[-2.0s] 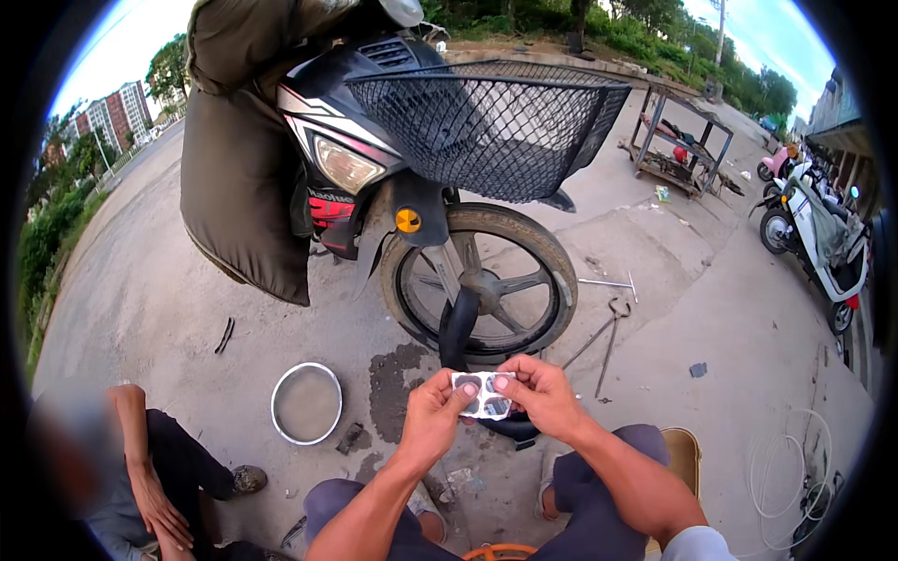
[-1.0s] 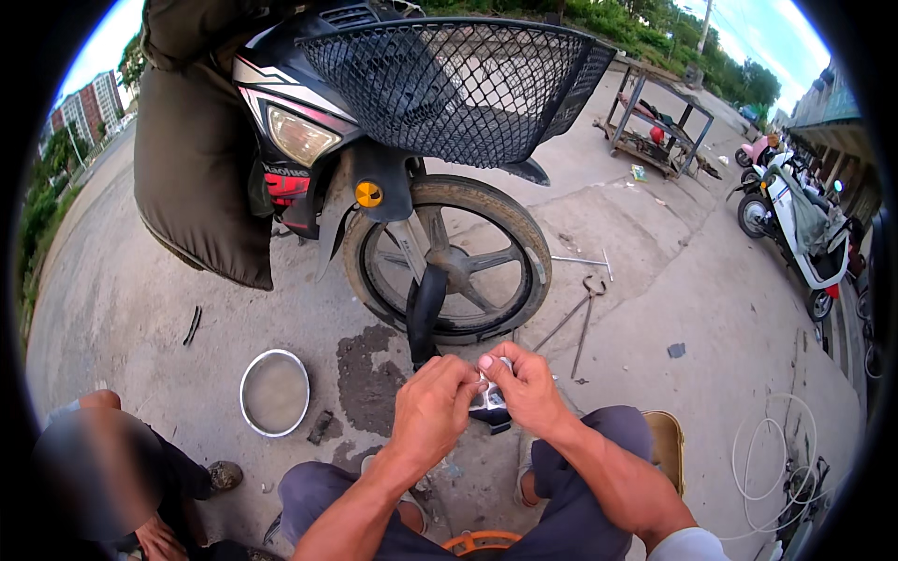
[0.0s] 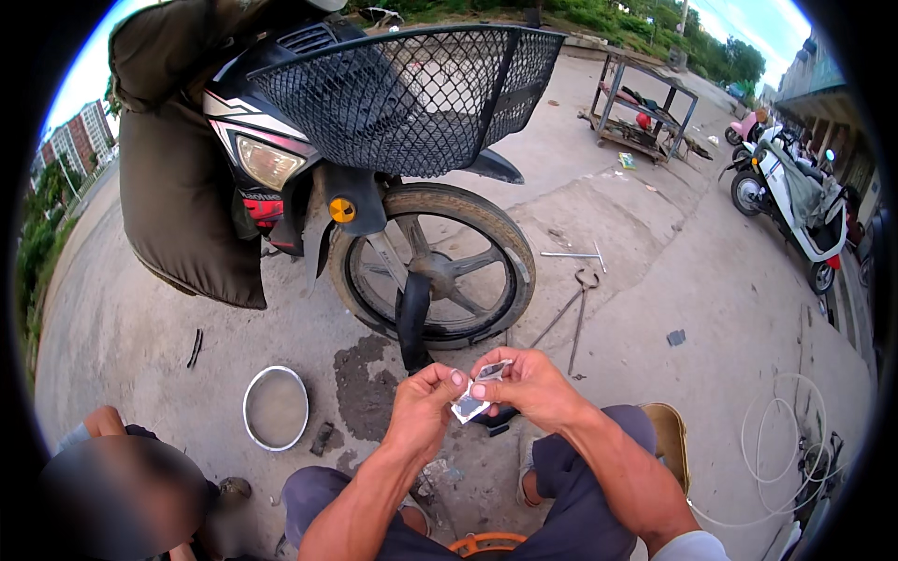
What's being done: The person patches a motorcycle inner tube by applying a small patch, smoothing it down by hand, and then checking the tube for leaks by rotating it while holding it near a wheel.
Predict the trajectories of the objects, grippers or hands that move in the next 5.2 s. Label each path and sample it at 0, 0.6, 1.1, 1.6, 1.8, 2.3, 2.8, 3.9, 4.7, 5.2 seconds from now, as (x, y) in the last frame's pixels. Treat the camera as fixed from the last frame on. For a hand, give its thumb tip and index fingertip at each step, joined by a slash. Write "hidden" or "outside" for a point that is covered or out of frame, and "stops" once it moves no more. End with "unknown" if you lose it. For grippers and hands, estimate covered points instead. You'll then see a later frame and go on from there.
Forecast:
foil sheet of tire patches: (481, 390) (613, 322) (621, 488) hidden hidden hidden hidden hidden hidden hidden
small black and orange tire patch: (462, 388) (425, 354) (432, 357) (427, 355) (432, 372) (442, 341) (432, 365) (439, 359) stops
left hand: (462, 372)/(464, 382) (421, 346)/(425, 349) (428, 357)/(428, 351) (418, 351)/(409, 343) (421, 361)/(415, 353) (425, 347)/(428, 345) (417, 358)/(420, 361) (433, 360)/(432, 360) (439, 363)/(433, 360) (441, 362)/(433, 357)
right hand: (474, 388)/(472, 376) (621, 317)/(621, 306) (634, 486)/(649, 473) (488, 364)/(472, 330) (448, 378)/(430, 356) (448, 347)/(441, 336) (439, 369)/(430, 352) (449, 359)/(443, 366) (458, 344)/(447, 348) (447, 360)/(438, 352)

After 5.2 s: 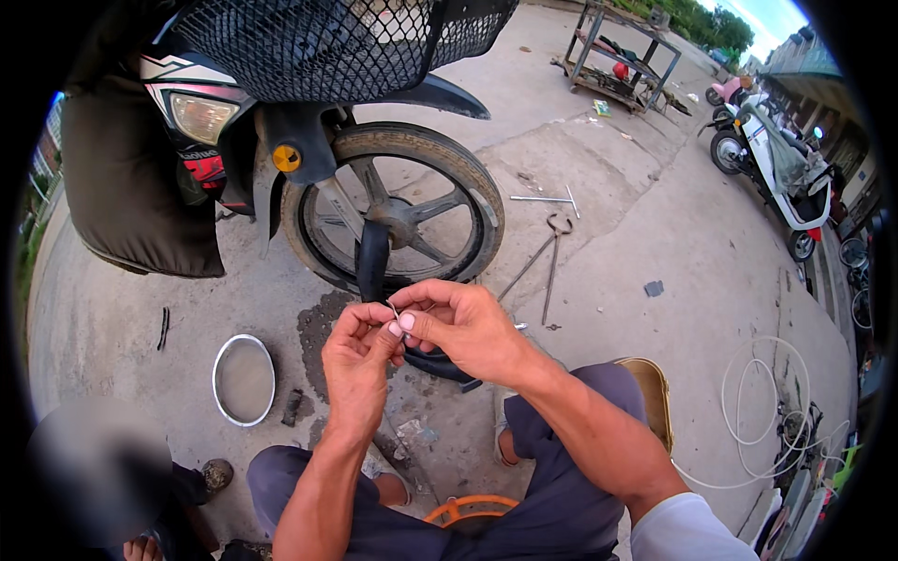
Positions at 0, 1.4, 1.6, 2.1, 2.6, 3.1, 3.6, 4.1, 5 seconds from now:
left hand: (399, 321)/(391, 315) (386, 322)/(398, 316) (385, 323)/(398, 317) (384, 319)/(398, 318) (393, 322)/(402, 313) (393, 321)/(403, 313) (392, 322)/(403, 312) (403, 330)/(406, 326) (397, 328)/(399, 327)
right hand: (405, 319)/(396, 309) (418, 333)/(406, 300) (416, 333)/(406, 302) (416, 334)/(406, 303) (420, 330)/(408, 301) (417, 333)/(404, 304) (420, 334)/(406, 303) (418, 335)/(401, 305) (407, 331)/(404, 326)

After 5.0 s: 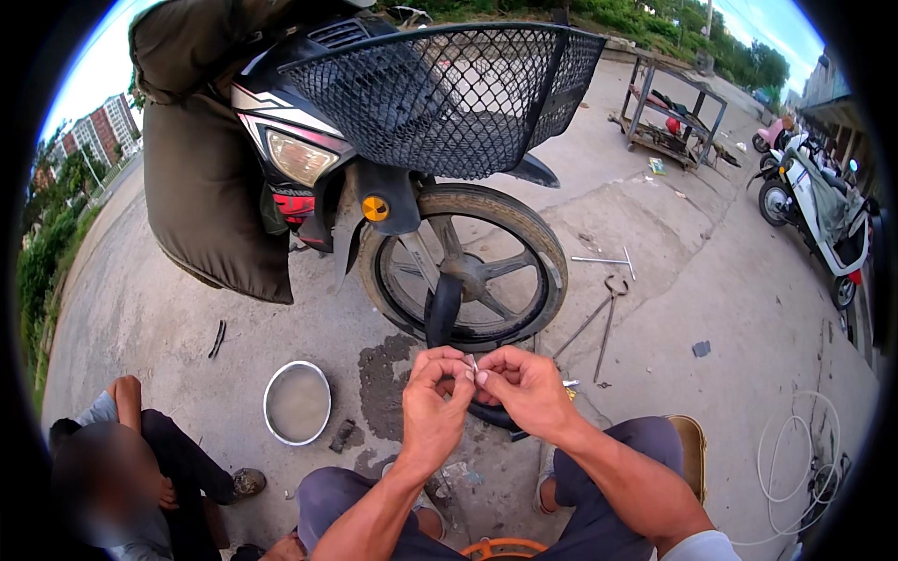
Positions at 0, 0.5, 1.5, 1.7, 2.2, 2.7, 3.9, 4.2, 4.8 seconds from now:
small black and orange tire patch: (473, 366) (475, 372) (477, 362) (517, 327) (574, 270) (612, 277) (470, 394) (459, 398) (507, 339)
silver foil patch backing: hidden hidden (448, 364) (447, 362) (534, 469) stops
black rubber inner tube: (492, 414) (492, 414) (492, 414) (492, 414) (492, 414) (486, 405) (480, 454) (473, 449) (514, 416)
left hand: (469, 374)/(471, 373) (467, 376)/(470, 374) (436, 360)/(445, 360) (438, 363)/(443, 368) (473, 477)/(471, 474) (511, 415)/(505, 398) (440, 465)/(473, 442) (427, 458)/(458, 435) (471, 446)/(490, 465)
right hand: (479, 377)/(475, 372) (482, 375)/(478, 377) (496, 362)/(493, 361) (536, 331)/(531, 330) (592, 281)/(586, 285) (631, 288)/(621, 286) (483, 395)/(481, 395) (475, 397)/(472, 397) (522, 344)/(520, 344)

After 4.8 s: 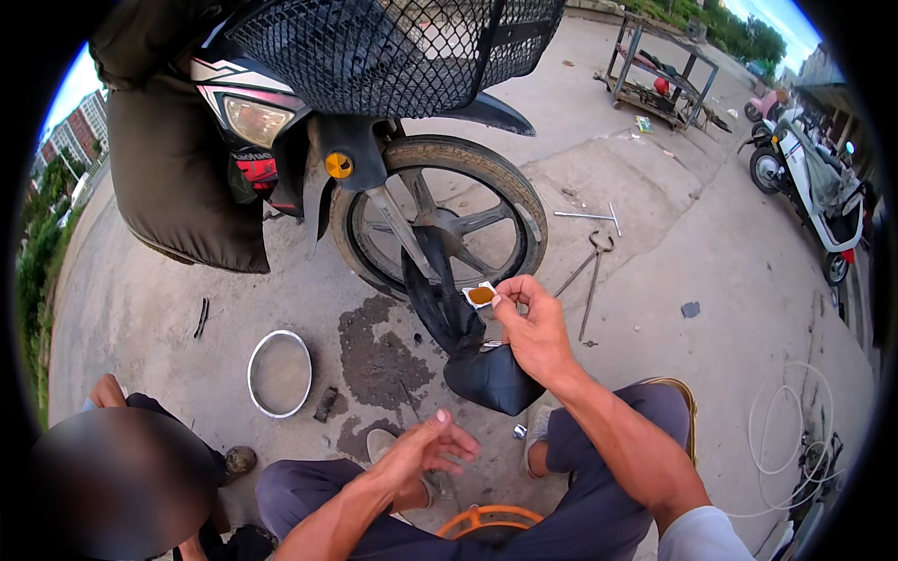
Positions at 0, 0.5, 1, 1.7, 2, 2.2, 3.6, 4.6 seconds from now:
small black and orange tire patch: (480, 295) (472, 302) (470, 321) (466, 345) (462, 349) (461, 350) (451, 364) (459, 378)
black rubber inner tube: (488, 379) (452, 368) (442, 369) (440, 367) (437, 367) (437, 367) (428, 363) (439, 378)
left hand: (446, 411)/(468, 430) (409, 363)/(445, 355) (402, 368)/(435, 356) (407, 366)/(436, 356) (404, 367)/(436, 356) (405, 366)/(436, 356) (413, 366)/(436, 357) (452, 378)/(445, 362)
right hand: (495, 300)/(495, 301) (488, 305)/(487, 306) (486, 323)/(486, 321) (480, 351)/(483, 340) (480, 354)/(485, 346) (481, 354)/(484, 346) (470, 388)/(464, 369) (450, 365)/(462, 373)

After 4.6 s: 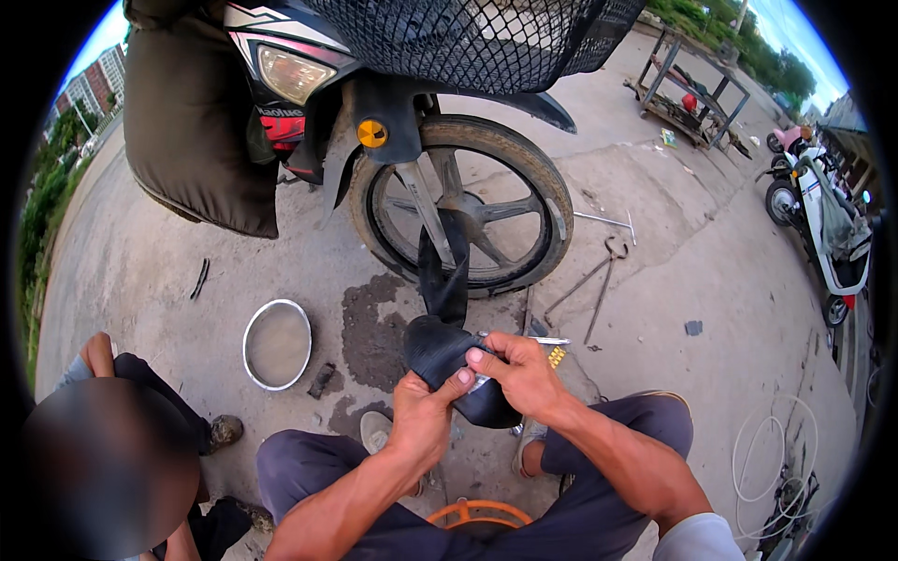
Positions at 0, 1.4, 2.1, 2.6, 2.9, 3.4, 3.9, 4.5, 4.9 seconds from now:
small black and orange tire patch: (477, 370) (456, 385) (446, 373) (462, 328) (466, 290) (479, 291) (471, 343) (462, 319) (429, 231)
black rubber inner tube: (463, 370) (444, 382) (440, 376) (458, 336) (463, 304) (476, 300) (479, 355) (462, 322) (429, 237)
left hand: (472, 371)/(465, 352) (447, 370)/(457, 365) (431, 358)/(449, 359) (464, 316)/(469, 315) (465, 272)/(471, 277) (475, 275)/(478, 274) (454, 319)/(424, 296) (442, 320)/(429, 300) (415, 239)/(400, 232)
right hand: (470, 356)/(479, 366) (451, 364)/(455, 377) (442, 359)/(451, 370) (461, 297)/(471, 330) (463, 264)/(469, 294) (481, 262)/(490, 286) (468, 356)/(467, 339) (479, 331)/(484, 315) (448, 227)/(456, 215)

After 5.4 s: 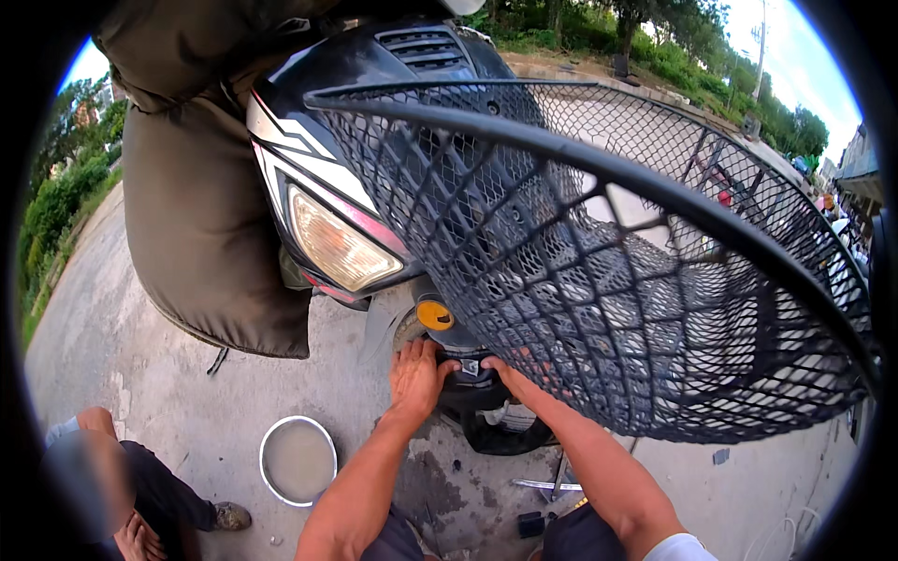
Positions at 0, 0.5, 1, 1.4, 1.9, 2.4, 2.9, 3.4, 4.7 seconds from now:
small black and orange tire patch: (470, 367) (468, 368) (464, 370) (466, 370) (468, 371) (462, 374) (469, 368) (466, 378) (447, 359)
black rubber inner tube: (470, 376) (469, 378) (464, 376) (459, 370) (462, 368) (448, 368) (448, 372) (450, 372) (475, 371)
left hand: (446, 370)/(424, 353) (453, 367)/(436, 363) (466, 372)/(459, 364) (474, 370)/(457, 366) (487, 370)/(458, 362) (487, 375)/(459, 365) (484, 373)/(458, 362) (485, 373)/(461, 363) (471, 351)/(438, 347)
right hand: (479, 364)/(488, 345) (481, 361)/(492, 340) (494, 358)/(493, 346) (486, 362)/(490, 349) (484, 361)/(489, 348) (461, 365)/(481, 341) (461, 368)/(483, 348) (461, 367)/(481, 350) outside

